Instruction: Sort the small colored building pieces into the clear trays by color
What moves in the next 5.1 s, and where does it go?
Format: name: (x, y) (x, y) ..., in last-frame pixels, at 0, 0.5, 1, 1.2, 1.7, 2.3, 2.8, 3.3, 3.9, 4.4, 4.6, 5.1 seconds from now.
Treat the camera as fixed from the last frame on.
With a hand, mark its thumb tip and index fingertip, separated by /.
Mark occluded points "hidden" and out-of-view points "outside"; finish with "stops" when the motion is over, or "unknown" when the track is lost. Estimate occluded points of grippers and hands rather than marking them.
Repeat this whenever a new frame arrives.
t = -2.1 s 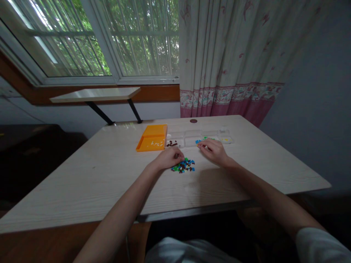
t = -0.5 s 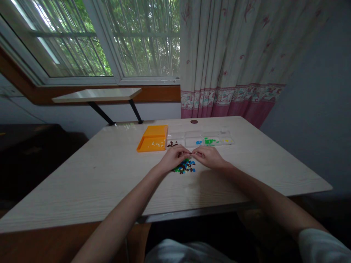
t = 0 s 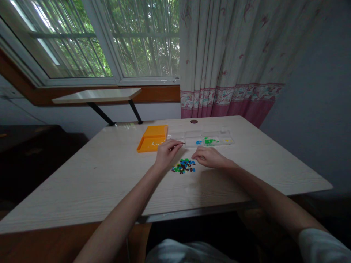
small blue building piece: hidden (194, 161) (194, 154) (191, 155) (189, 156) (192, 151) (197, 145) (200, 139) hidden hidden hidden hidden
small green building piece: hidden hidden hidden hidden hidden hidden hidden hidden (187, 158) (190, 152) (199, 142) (202, 140)
left hand: (182, 145)/(184, 145) (176, 143)/(178, 142) (177, 146)/(178, 145) (186, 155)/(187, 154) (187, 156)/(188, 155) (187, 157)/(189, 156) (186, 158)/(188, 159) (186, 159)/(187, 159) (186, 155)/(187, 156) (185, 155)/(187, 156) (182, 157)/(190, 156) (183, 156)/(185, 157)
right hand: (197, 158)/(193, 159) (198, 161)/(194, 162) (196, 155)/(195, 155) (194, 155)/(192, 155) (192, 155)/(190, 156) (194, 152)/(193, 151) (199, 147)/(196, 145) (202, 141)/(201, 141) (193, 156)/(191, 152) (194, 154)/(192, 151) (200, 145)/(198, 142) (204, 142)/(202, 139)

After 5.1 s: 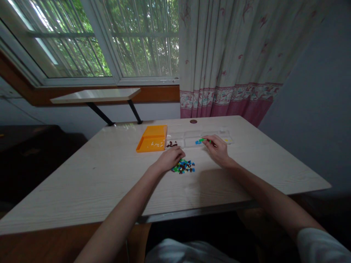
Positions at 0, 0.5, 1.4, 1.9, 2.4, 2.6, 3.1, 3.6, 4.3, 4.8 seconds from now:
small green building piece: (202, 140) (209, 136) hidden hidden hidden hidden hidden hidden hidden hidden
small green building piece: hidden (182, 158) (188, 157) (188, 155) (189, 152) (197, 145) (200, 143) hidden hidden hidden
left hand: (182, 156)/(184, 157) (180, 156)/(183, 156) (186, 157)/(189, 156) (186, 158)/(188, 154) (186, 157)/(186, 154) (183, 158)/(184, 160) (184, 160)/(185, 161) (185, 161)/(186, 162) (189, 155)/(188, 149) (190, 159)/(188, 151)
right hand: (204, 142)/(201, 139) (211, 138)/(210, 136) (193, 157)/(191, 157) (191, 158)/(189, 155) (193, 154)/(191, 153) (199, 148)/(196, 147) (201, 146)/(198, 145) (216, 134)/(215, 133) (194, 153)/(192, 151) (192, 157)/(190, 155)

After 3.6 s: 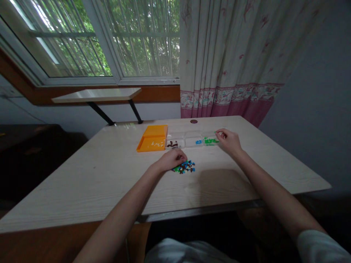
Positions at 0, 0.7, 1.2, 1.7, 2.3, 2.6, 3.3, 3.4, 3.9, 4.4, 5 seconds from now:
small green building piece: hidden (190, 150) (190, 154) (198, 144) (201, 142) (210, 135) hidden hidden hidden hidden hidden
small green building piece: hidden hidden hidden hidden hidden (179, 156) (184, 154) (186, 153) (188, 153) (205, 139) (207, 134)
left hand: (185, 160)/(186, 162) (189, 155)/(188, 149) (190, 159)/(188, 151) (179, 158)/(182, 160) (177, 157)/(183, 158) (177, 158)/(182, 156) (183, 155)/(183, 154) (186, 154)/(185, 154) (187, 155)/(187, 154) (179, 159)/(181, 161) (179, 156)/(179, 158)
right hand: (217, 134)/(216, 133) (194, 153)/(192, 151) (192, 157)/(190, 155) (200, 147)/(198, 146) (203, 144)/(201, 143) (212, 135)/(211, 135) (200, 146)/(198, 145) (192, 153)/(190, 150) (190, 156)/(188, 153) (203, 141)/(201, 138) (209, 136)/(209, 134)

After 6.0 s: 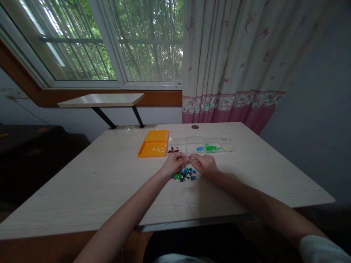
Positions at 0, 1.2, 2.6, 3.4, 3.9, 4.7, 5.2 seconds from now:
small white building piece: (190, 158) (198, 156) (218, 143) hidden hidden hidden hidden
small blue building piece: hidden hidden (185, 160) (191, 163) (204, 150) (204, 146) hidden
left hand: (190, 159)/(190, 160) (182, 166)/(183, 170) (185, 159)/(185, 162) (189, 162)/(190, 163) (187, 166)/(187, 168) (185, 166)/(185, 167) (190, 161)/(190, 160)
right hand: (192, 160)/(190, 158) (195, 158)/(194, 158) (215, 144)/(213, 142) (193, 163)/(193, 163) (204, 152)/(203, 151) (206, 144)/(206, 144) (194, 162)/(192, 162)

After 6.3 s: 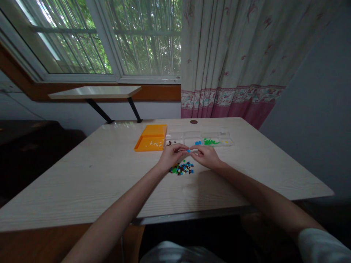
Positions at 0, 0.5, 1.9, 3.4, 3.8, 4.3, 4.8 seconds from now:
small blue building piece: (188, 151) (189, 150) (198, 139) stops
small green building piece: hidden hidden hidden (207, 144) (210, 136) hidden hidden
left hand: (188, 152)/(188, 149) (189, 153)/(189, 148) (185, 162)/(187, 161) (178, 160)/(180, 161) (178, 162)/(180, 164) (182, 158)/(183, 160) (187, 156)/(186, 156)
right hand: (191, 153)/(190, 150) (192, 153)/(191, 151) (206, 139)/(204, 137) (204, 144)/(202, 142) (211, 138)/(210, 135) (211, 138)/(209, 138) (191, 155)/(189, 155)

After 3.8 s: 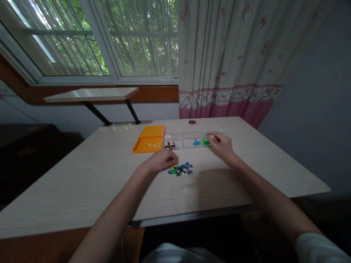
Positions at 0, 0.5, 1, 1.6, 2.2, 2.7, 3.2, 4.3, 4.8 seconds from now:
small brown building piece: hidden (179, 157) (186, 155) (186, 154) (184, 151) (178, 145) (165, 141) hidden hidden
small brown building piece: hidden hidden hidden hidden hidden hidden (187, 162) (186, 155) (176, 142)
left hand: (176, 163)/(177, 165) (179, 159)/(180, 161) (184, 157)/(183, 157) (184, 155)/(185, 155) (183, 153)/(184, 153) (177, 147)/(178, 146) (165, 143)/(165, 142) (187, 160)/(187, 158) (177, 146)/(178, 141)
right hand: (208, 138)/(207, 135) (208, 138)/(206, 138) (188, 156)/(187, 156) (188, 156)/(187, 155) (188, 156)/(187, 154) (191, 164)/(184, 164) (190, 164)/(187, 162) (189, 158)/(185, 156) (190, 161)/(187, 159)

